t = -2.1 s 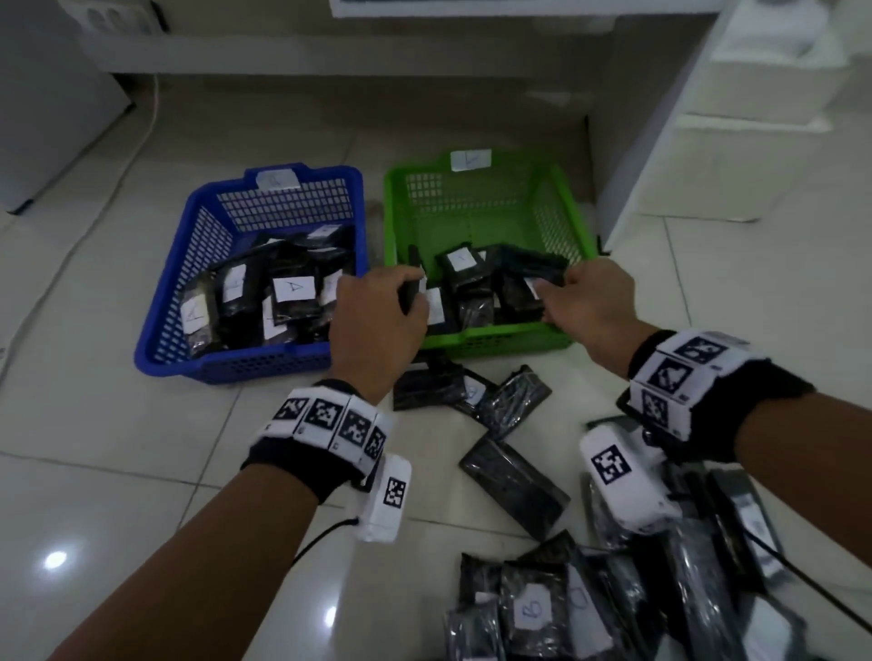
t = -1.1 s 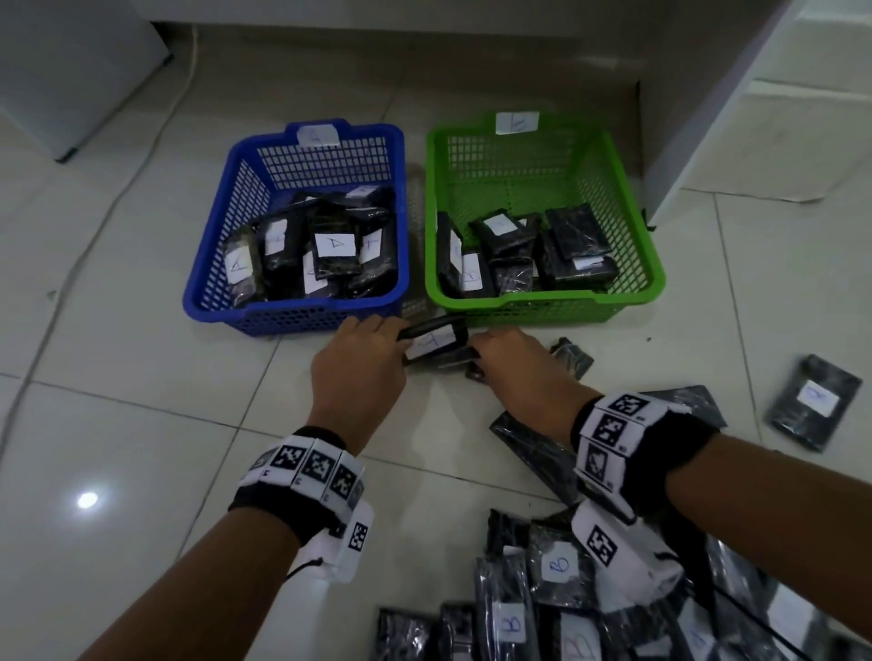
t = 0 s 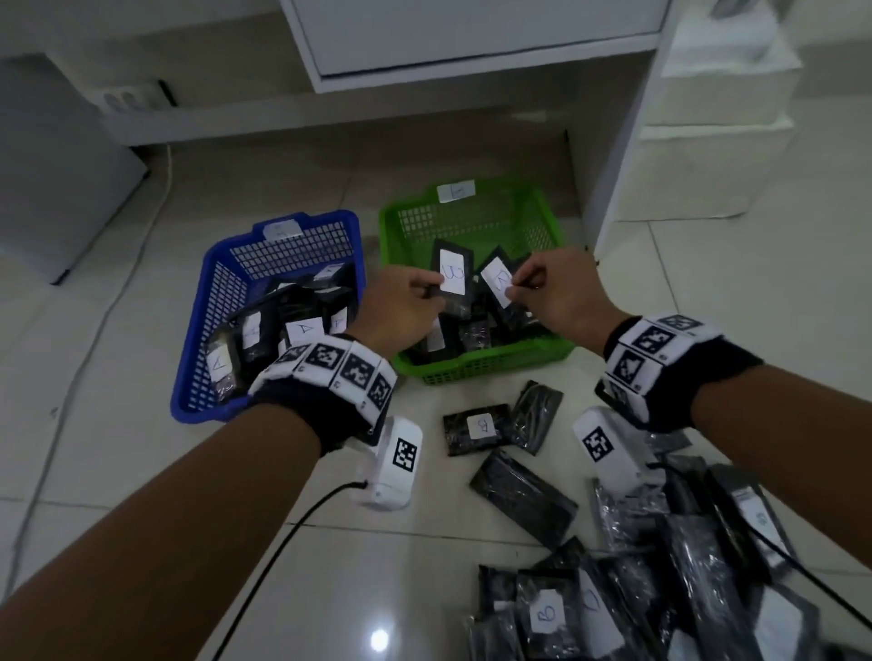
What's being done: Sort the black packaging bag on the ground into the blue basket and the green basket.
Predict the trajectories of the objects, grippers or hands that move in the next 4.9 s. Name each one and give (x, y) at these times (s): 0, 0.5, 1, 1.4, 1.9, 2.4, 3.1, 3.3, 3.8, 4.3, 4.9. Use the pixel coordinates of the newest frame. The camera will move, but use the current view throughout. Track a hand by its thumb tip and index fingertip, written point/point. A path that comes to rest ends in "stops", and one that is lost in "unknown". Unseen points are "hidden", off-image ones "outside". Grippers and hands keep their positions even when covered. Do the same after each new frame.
black bag labeled B: (452, 275) (438, 316) stops
black bag labeled B: (500, 284) (500, 315) stops
small black bag labeled B: (478, 428) (478, 428) (480, 423) (445, 423) (427, 355) (438, 329) (438, 346) stops
black bag with white label: (535, 414) (535, 414) (522, 422) (529, 398) (507, 340) (505, 297) (534, 315) stops
long black bag labeled A: (525, 496) (525, 496) (525, 496) (525, 496) (525, 496) (525, 496) (521, 500) (509, 455) (494, 434) (438, 375) (303, 290)
small black bag labeled B: (548, 612) (548, 612) (548, 612) (548, 612) (548, 612) (548, 612) (548, 612) (548, 612) (548, 612) (539, 395) (449, 295)
left hand: (441, 296)/(442, 275) (485, 375)/(478, 371) (471, 447)/(474, 402) (406, 435)/(427, 427) (391, 357)/(404, 373) (412, 341)/(436, 312) (485, 498)/(514, 464) (479, 465)/(482, 468) (461, 441)/(479, 443) (402, 393)/(410, 422) (270, 309)/(274, 302)
right hand: (506, 290)/(514, 288) (520, 373)/(525, 387) (520, 442)/(523, 420) (554, 371)/(547, 394) (541, 310)/(528, 328) (530, 282)/(537, 312) (610, 466)/(598, 455) (653, 444)/(636, 441) (560, 594)/(550, 542) (546, 392)/(561, 381) (455, 296)/(469, 290)

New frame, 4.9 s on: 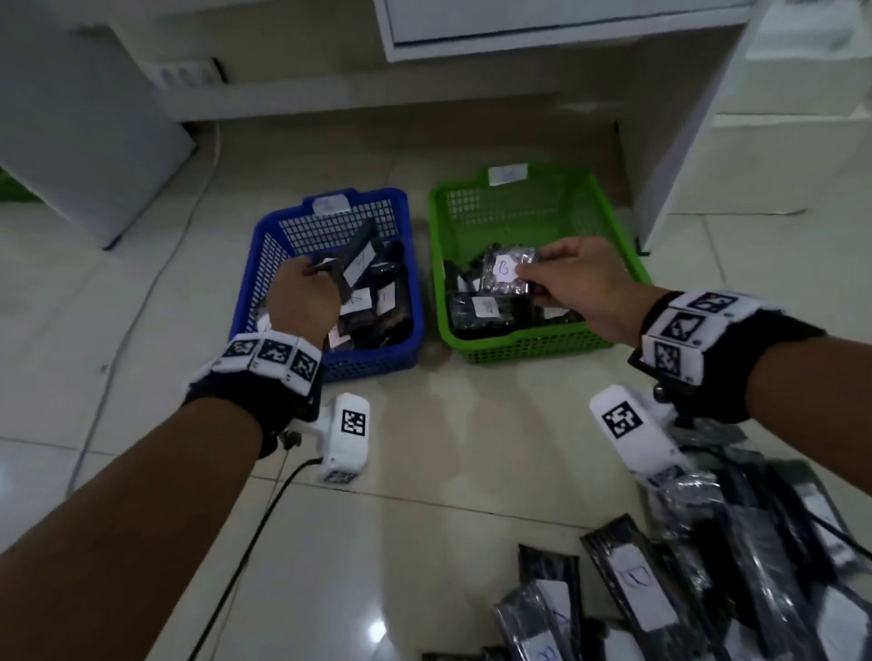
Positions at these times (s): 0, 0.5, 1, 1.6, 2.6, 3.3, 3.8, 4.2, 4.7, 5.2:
small black bag labeled B: (508, 270) (524, 281) stops
long black bag labeled B: (533, 632) (533, 632) (543, 660) (506, 345) (491, 271) (471, 258) stops
long black bag labeled B: (638, 586) (638, 586) (639, 586) (556, 400) (548, 260) (528, 244) stops
black bag labeled A: (552, 590) (552, 590) (552, 590) (552, 590) (552, 590) (560, 638) (556, 634) (518, 541) (374, 278) (315, 242)
long black bag labeled B: (684, 645) (684, 645) (684, 645) (684, 645) (684, 645) (680, 626) (677, 620) (637, 506) (534, 254) (512, 205)
left hand: (327, 274)/(330, 270) (479, 398)/(484, 386) (551, 625)/(536, 546) (475, 342)/(491, 349) (499, 275)/(502, 265) (544, 626)/(587, 584) (548, 629)/(546, 543) (508, 521)/(520, 500) (360, 291)/(333, 242) (319, 247)/(309, 242)
right hand: (516, 270)/(530, 265) (558, 295)/(540, 297) (603, 563)/(580, 503) (582, 369)/(591, 376) (556, 269)/(560, 253) (649, 601)/(611, 553) (673, 624)/(627, 555) (663, 482)/(656, 476) (561, 256)/(577, 252) (527, 216)/(529, 210)

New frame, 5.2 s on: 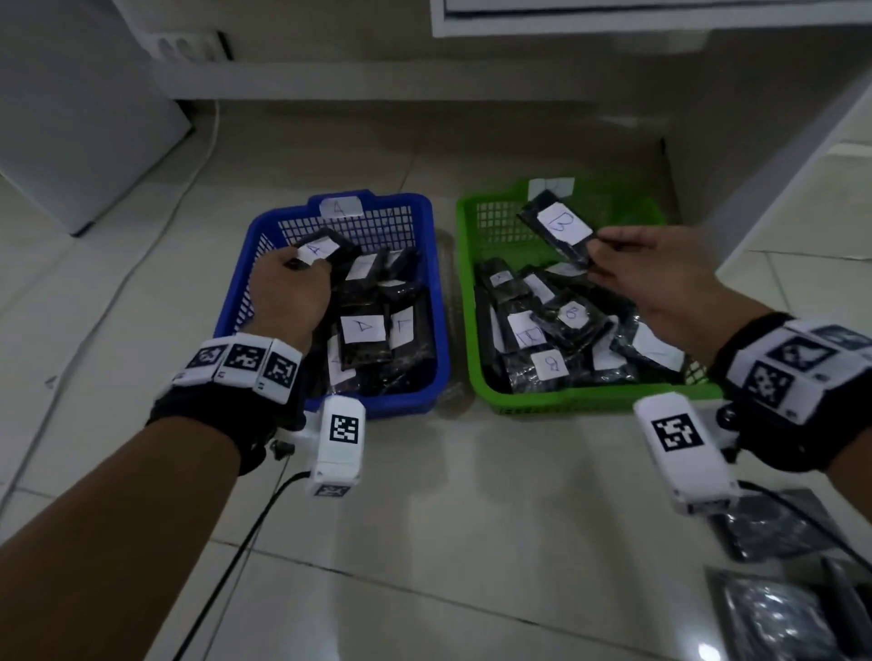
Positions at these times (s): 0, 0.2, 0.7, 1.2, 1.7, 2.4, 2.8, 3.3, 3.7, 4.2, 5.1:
black bag labeled A: (320, 251) (322, 266) (312, 271) stops
long black bag labeled B: (561, 226) (562, 244) (557, 261) stops
black bag with red B label: outside outside outside outside outside (544, 480) (500, 299) (495, 277) stops
small black bag labeled B: outside outside outside outside outside (718, 496) (644, 290) (610, 297) stops
shiny black bag labeled A: outside outside outside outside outside outside outside outside outside outside (439, 446)
long black bag labeled A: outside outside outside outside outside outside outside outside outside outside (564, 588)
left hand: (325, 259)/(313, 250) (343, 270)/(337, 273) (456, 296)/(446, 292) outside outside (536, 460)/(550, 466) (478, 290)/(479, 271) (525, 331)/(526, 327) outside outside (430, 430)/(422, 406)
right hand: (588, 242)/(592, 236) (565, 264)/(576, 243) (585, 299)/(589, 284) (744, 572)/(713, 555) outside (749, 469)/(721, 461) (682, 277)/(712, 269) (646, 351)/(643, 330) (619, 627)/(609, 606) outside (551, 559)/(553, 532)

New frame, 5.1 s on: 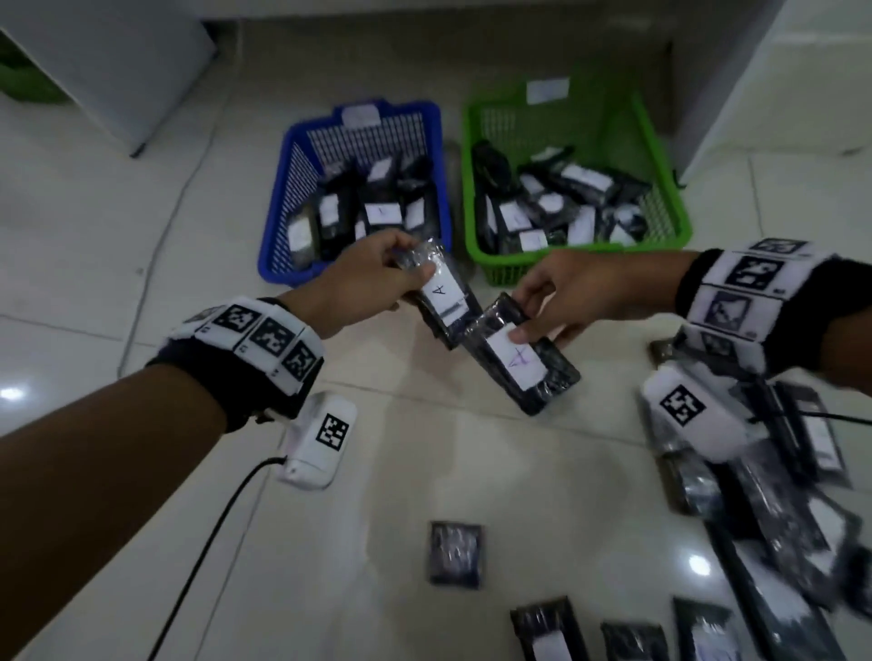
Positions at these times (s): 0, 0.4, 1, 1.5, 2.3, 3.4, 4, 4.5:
shiny black bag labeled A: (441, 290) (319, 162) (336, 173) stops
long black bag labeled A: (519, 356) (403, 166) (396, 177) (396, 177) (396, 177) (396, 177) hidden hidden
small square black bag labeled B: (455, 553) (455, 553) (455, 553) (456, 551) (438, 481) (518, 232) stops
black bag labeled A: (549, 632) (549, 632) (549, 632) (549, 632) (513, 589) (615, 131) (374, 171) hidden
left hand: (432, 261)/(427, 247) (305, 173)/(283, 150) (384, 250)/(380, 249) (457, 611)/(482, 515) (426, 464)/(436, 474) (507, 209)/(507, 210) (389, 355)/(393, 338) (589, 491)/(595, 476)
right hand: (511, 338)/(516, 327) (410, 156)/(418, 151) (427, 211)/(429, 206) (544, 553)/(529, 531) (540, 572)/(534, 540) (637, 141)/(661, 147) (391, 158)/(395, 157) (617, 360)/(610, 336)

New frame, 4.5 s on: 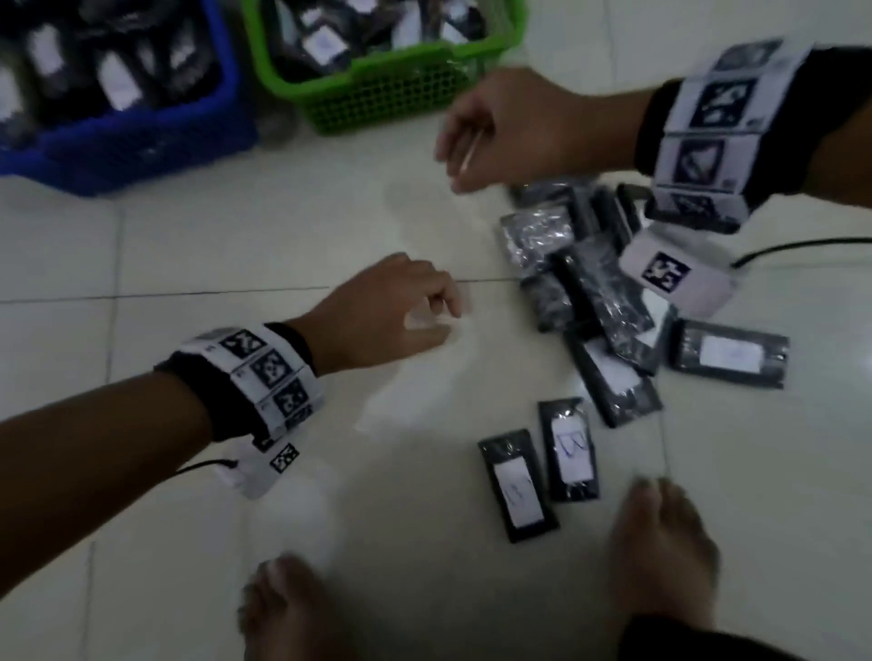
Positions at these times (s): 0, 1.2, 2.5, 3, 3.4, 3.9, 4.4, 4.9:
black bag labeled B: (518, 487) (369, 175) outside stops
black bag with large B label: (570, 448) (489, 235) outside stops
shiny square bag labeled B: (537, 236) hidden (542, 245) (562, 204) (487, 172) (464, 135) outside outside
black bag with barcode B label: (649, 214) (649, 214) (649, 214) (637, 214) (570, 158) (537, 170) outside outside
left hand: (451, 335)/(454, 319) (355, 196)/(355, 161) (541, 260)/(562, 221) (542, 202)/(560, 194) (464, 140)/(483, 150) (430, 98)/(453, 104) outside outside
right hand: (455, 188)/(446, 162) (512, 243)/(518, 207) (612, 156)/(612, 135) (651, 202)/(664, 194) (559, 187)/(552, 170) (556, 198)/(556, 169) outside outside

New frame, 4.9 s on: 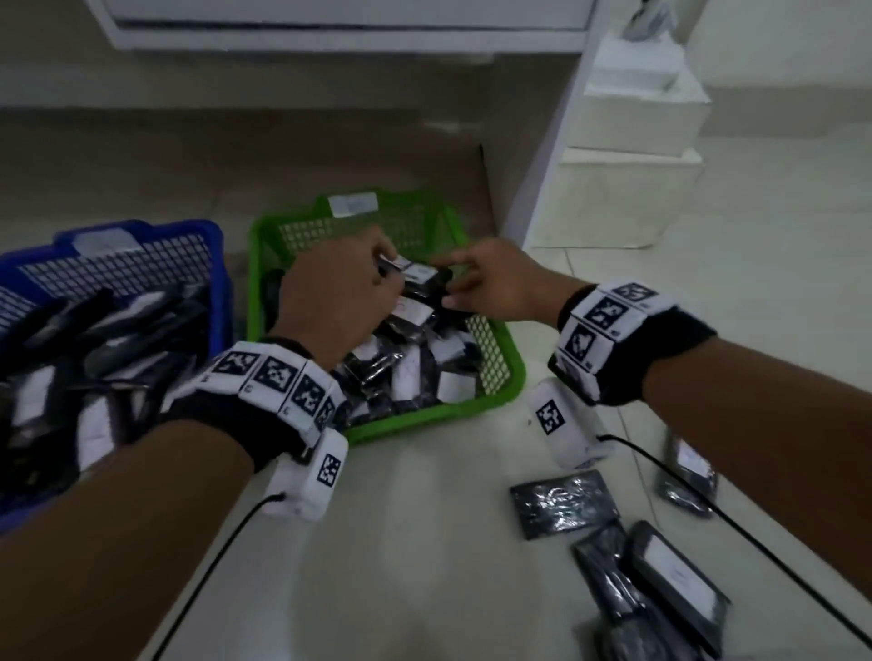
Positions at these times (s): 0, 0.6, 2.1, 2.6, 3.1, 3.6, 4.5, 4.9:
black bag with barcode B label: (418, 275) (396, 265) (396, 265) (396, 265) (396, 265) hidden hidden hidden
black bag with white label: (563, 503) (563, 503) (370, 332) (344, 290) hidden hidden hidden hidden
small black bag labeled B: (689, 473) (714, 472) (487, 314) (411, 280) (436, 280) stops
slim black bag labeled B: (608, 570) (608, 570) (608, 570) (608, 570) (608, 570) (614, 568) (514, 555) (413, 408)
black bag labeled B: (677, 579) (677, 579) (677, 579) (677, 579) (677, 579) (656, 565) (588, 512) (512, 330)
left hand: (398, 269)/(395, 264) (642, 409)/(632, 401) (370, 351)/(368, 313) (358, 284)/(339, 277) (542, 462)/(519, 455) (630, 617)/(631, 526) (504, 619)/(477, 581) (395, 426)/(393, 379)
right hand: (443, 300)/(432, 267) (689, 436)/(672, 405) (506, 319)/(522, 318) (429, 299)/(420, 285) (568, 387)/(573, 383) (667, 641)/(682, 576) (596, 590)/(589, 504) (495, 375)/(542, 357)

